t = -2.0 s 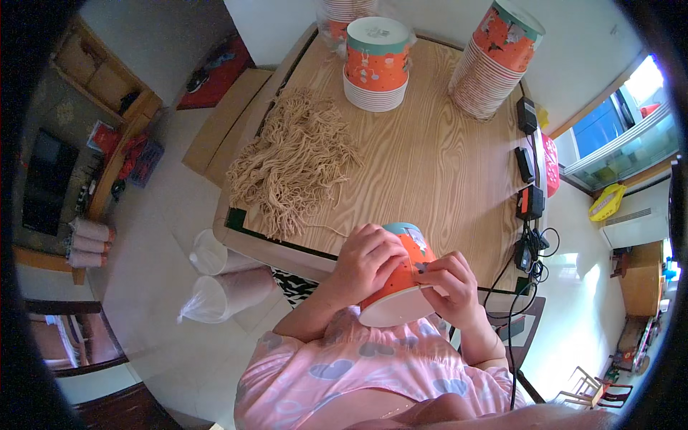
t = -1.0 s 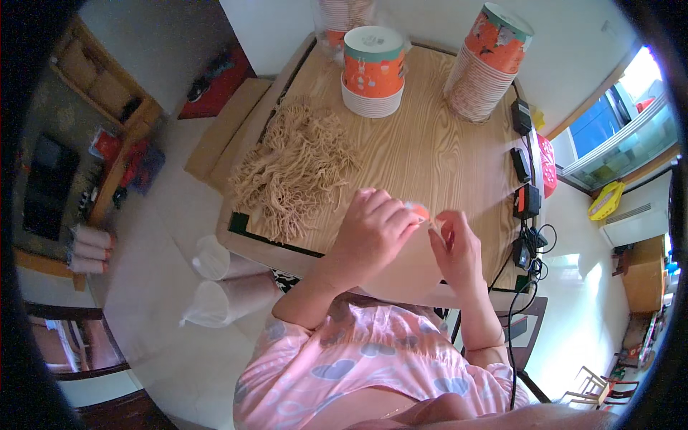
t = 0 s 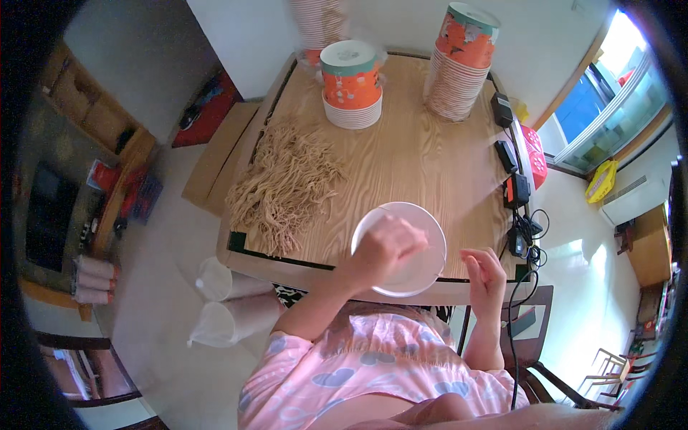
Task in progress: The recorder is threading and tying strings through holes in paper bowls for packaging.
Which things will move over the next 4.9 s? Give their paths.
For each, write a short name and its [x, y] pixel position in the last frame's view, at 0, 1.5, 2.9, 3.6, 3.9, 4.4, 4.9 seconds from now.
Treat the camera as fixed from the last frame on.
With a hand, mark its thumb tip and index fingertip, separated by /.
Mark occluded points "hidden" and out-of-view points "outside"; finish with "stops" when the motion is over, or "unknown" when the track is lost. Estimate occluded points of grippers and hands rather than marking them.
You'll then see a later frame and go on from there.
orange and teal paper bowl: [399, 249] [401, 246] [400, 247] [404, 247] [403, 258] [417, 273] [418, 274]
piece of tan string: [428, 261] [398, 242] [395, 238] [390, 243] [400, 263] [390, 264] [391, 266]
left hand: [420, 250]/[420, 244] [393, 247]/[391, 235] [388, 244]/[388, 231] [382, 235]/[371, 236] [362, 240]/[361, 230] [382, 253]/[382, 243] [382, 251]/[385, 234]
right hand: [470, 257]/[464, 254] [394, 250]/[391, 250] [393, 240]/[394, 238] [390, 247]/[395, 243] [399, 263]/[404, 262] [399, 252]/[393, 251] [395, 249]/[390, 249]

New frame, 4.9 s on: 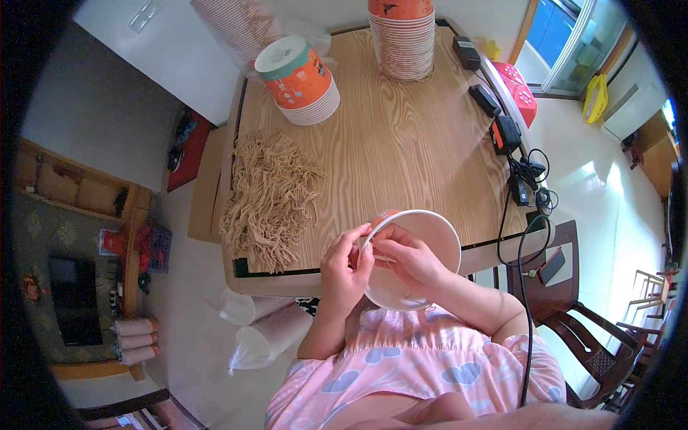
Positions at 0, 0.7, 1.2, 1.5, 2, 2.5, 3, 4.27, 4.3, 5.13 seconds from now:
orange and teal paper bowl: [411, 259] [407, 260] [409, 258] [406, 246] [413, 242] [412, 233] [419, 256] [418, 260] [419, 260] [409, 268]
piece of tan string: [382, 258] [371, 261] [371, 257] [366, 236] [364, 225] [366, 215] [410, 274] [393, 227] [393, 227] [385, 235]
left hand: [367, 245]/[365, 227] [357, 247]/[366, 232] [358, 241]/[359, 236] [352, 226]/[354, 225] [353, 208]/[359, 209] [367, 200]/[368, 201] [386, 196]/[386, 195] [391, 206]/[384, 209] [391, 206]/[384, 209] [377, 213]/[372, 218]
right hand: [380, 239]/[376, 240] [373, 243]/[368, 245] [373, 239]/[367, 239] [378, 243]/[375, 232] [361, 277]/[349, 263] [374, 255]/[367, 237] [396, 198]/[399, 204] [388, 194]/[398, 204] [388, 194]/[398, 204] [389, 205]/[391, 208]

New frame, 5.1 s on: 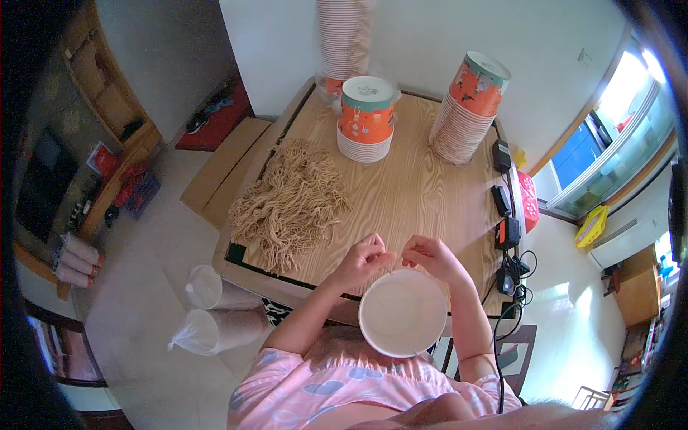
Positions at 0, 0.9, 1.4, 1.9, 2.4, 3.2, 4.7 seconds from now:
piece of tan string: [392, 277] [386, 295] [399, 274] [388, 294] [389, 300] [383, 295] [381, 297]
left hand: [394, 257]/[386, 260] [398, 267]/[398, 262] [398, 262]/[400, 259] [395, 253]/[395, 257] [391, 250]/[390, 257] [393, 256]/[397, 255] [385, 243]/[387, 244]

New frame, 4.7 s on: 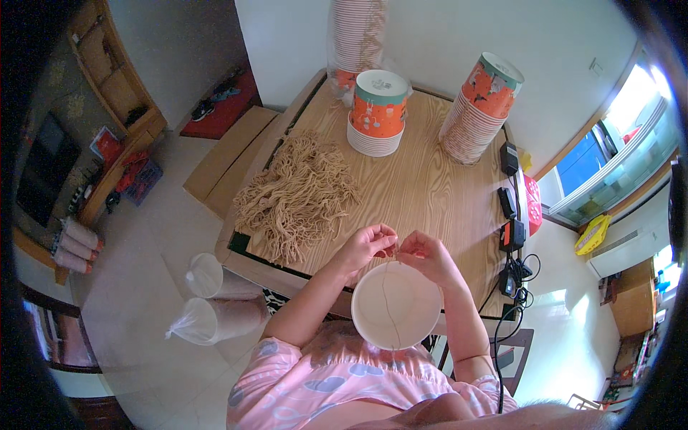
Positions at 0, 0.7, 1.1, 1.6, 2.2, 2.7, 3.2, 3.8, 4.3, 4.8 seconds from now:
left hand: [393, 238]/[395, 239] [390, 248]/[392, 249] [390, 249]/[391, 248] [390, 247]/[391, 248] [390, 246]/[391, 247] [386, 244]/[387, 245] [393, 249]/[393, 249] [393, 254]/[392, 250] [392, 252]/[389, 248] [393, 243]/[394, 242]

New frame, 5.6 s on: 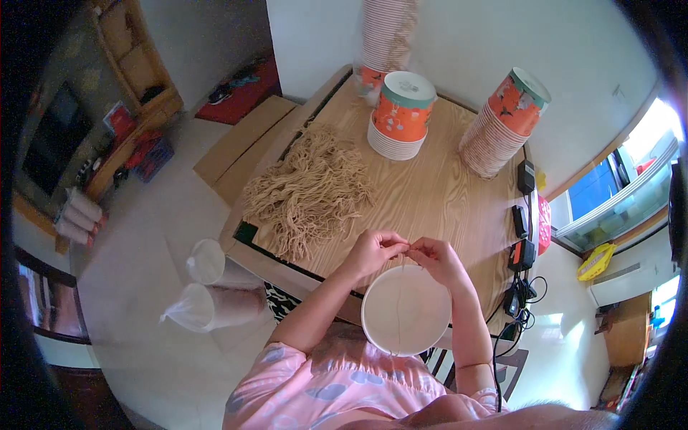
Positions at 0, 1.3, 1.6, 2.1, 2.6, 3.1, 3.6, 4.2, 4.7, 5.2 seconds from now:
orange and teal paper bowl: [405, 310] [408, 306] [407, 309] [406, 313] [406, 313] [402, 321] [396, 331] stops
piece of tan string: [400, 296] [397, 295] [398, 296] [402, 293] [401, 294] [388, 298] [379, 310] [378, 309] [379, 306] [388, 317]
left hand: [405, 248]/[407, 245] [406, 240]/[406, 249] [406, 239]/[406, 251] [407, 251]/[403, 252] [407, 247]/[406, 248] [404, 260]/[404, 255] [405, 268]/[401, 268] [402, 266]/[401, 263] [389, 271]/[387, 265] [408, 287]/[408, 284]
right hand: [409, 252]/[411, 255] [417, 248]/[415, 253] [415, 245]/[412, 250] [413, 245]/[413, 251] [416, 251]/[415, 253] [424, 273]/[424, 274] [420, 276]/[413, 287] [412, 272]/[410, 279] [410, 291]/[409, 296] [423, 288]/[423, 293]

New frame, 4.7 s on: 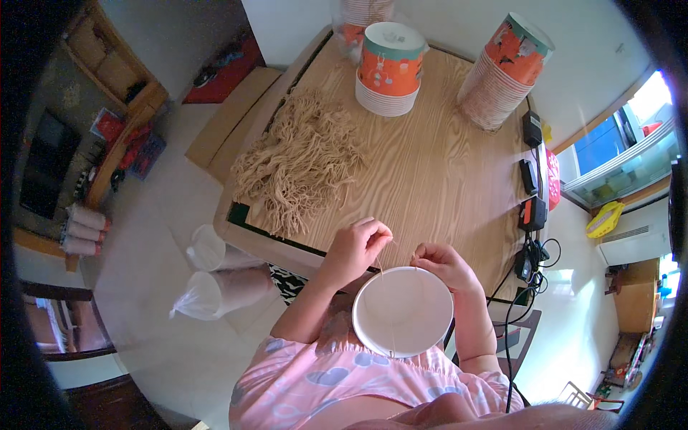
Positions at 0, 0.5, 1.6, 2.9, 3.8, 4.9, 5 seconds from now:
orange and teal paper bowl: [402, 311] [404, 311] [403, 309] [405, 306] [422, 255] stops
piece of tan string: [382, 279] [391, 292] [396, 295] [401, 287] [428, 272] stops
left hand: [389, 240]/[386, 234] [411, 258]/[411, 254] [417, 260]/[414, 258] [413, 248]/[410, 245] [421, 271]/[421, 263] [425, 259]/[422, 255] [426, 258]/[422, 254]
right hand: [414, 260]/[414, 266] [427, 258]/[428, 264] [422, 279]/[428, 265] [422, 257]/[423, 257] [435, 272]/[439, 265] [436, 278]/[440, 273] [437, 278]/[440, 274]

